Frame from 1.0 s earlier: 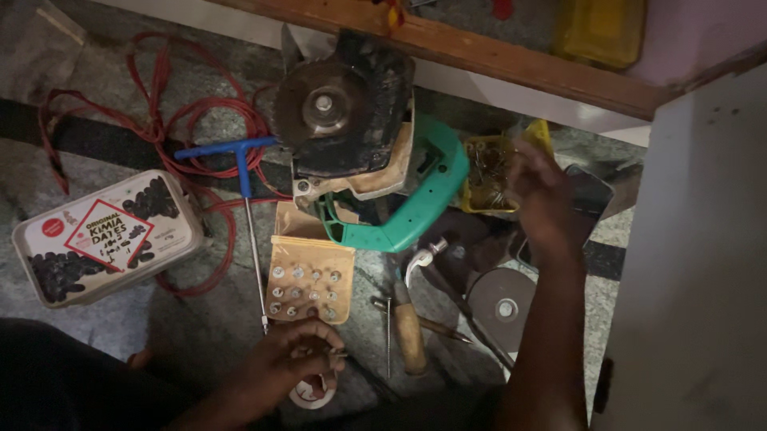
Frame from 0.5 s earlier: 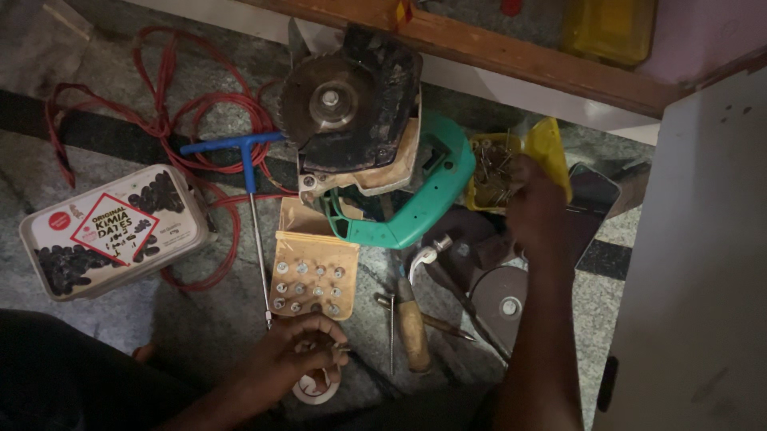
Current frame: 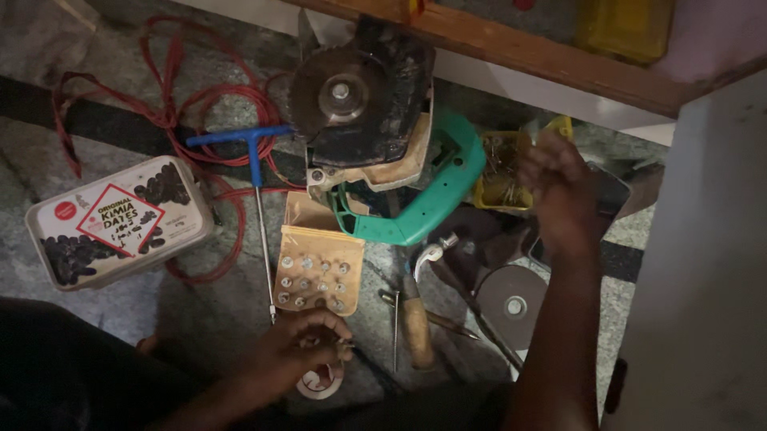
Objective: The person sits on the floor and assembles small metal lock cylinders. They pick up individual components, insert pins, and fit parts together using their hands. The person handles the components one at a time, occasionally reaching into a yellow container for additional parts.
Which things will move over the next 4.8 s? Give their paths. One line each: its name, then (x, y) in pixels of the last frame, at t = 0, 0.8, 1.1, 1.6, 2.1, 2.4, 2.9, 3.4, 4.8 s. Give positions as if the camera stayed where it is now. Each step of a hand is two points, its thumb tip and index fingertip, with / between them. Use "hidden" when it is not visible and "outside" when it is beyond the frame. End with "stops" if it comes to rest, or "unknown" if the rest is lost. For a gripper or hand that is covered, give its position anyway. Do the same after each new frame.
right hand: (538, 164)/(544, 138) (529, 186)/(525, 173) (542, 165)/(531, 151) (531, 190)/(529, 152) (500, 175)/(507, 143) (506, 176)/(512, 138) (504, 169)/(510, 155) (503, 179)/(506, 170) (572, 187)/(590, 164)

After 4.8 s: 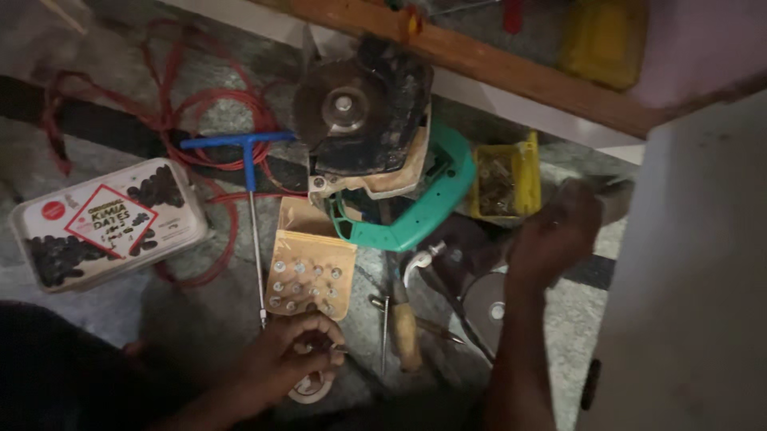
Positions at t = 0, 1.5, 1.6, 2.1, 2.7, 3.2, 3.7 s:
small metal lock cylinder: (337, 348) (343, 336) (345, 342) (337, 347) (350, 336) (341, 332) (331, 336)
left hand: (338, 360)/(337, 349) (344, 353)/(353, 333) (343, 359)/(350, 336) (338, 361)/(342, 343) (351, 350)/(356, 333) (342, 345)/(350, 330) (336, 348)/(340, 332)
right hand: (560, 202)/(578, 180) (437, 341)/(454, 339) (411, 354)/(420, 339) (491, 317)/(545, 305) (557, 234)/(585, 244) (551, 237)/(612, 247) (478, 325)/(512, 321)

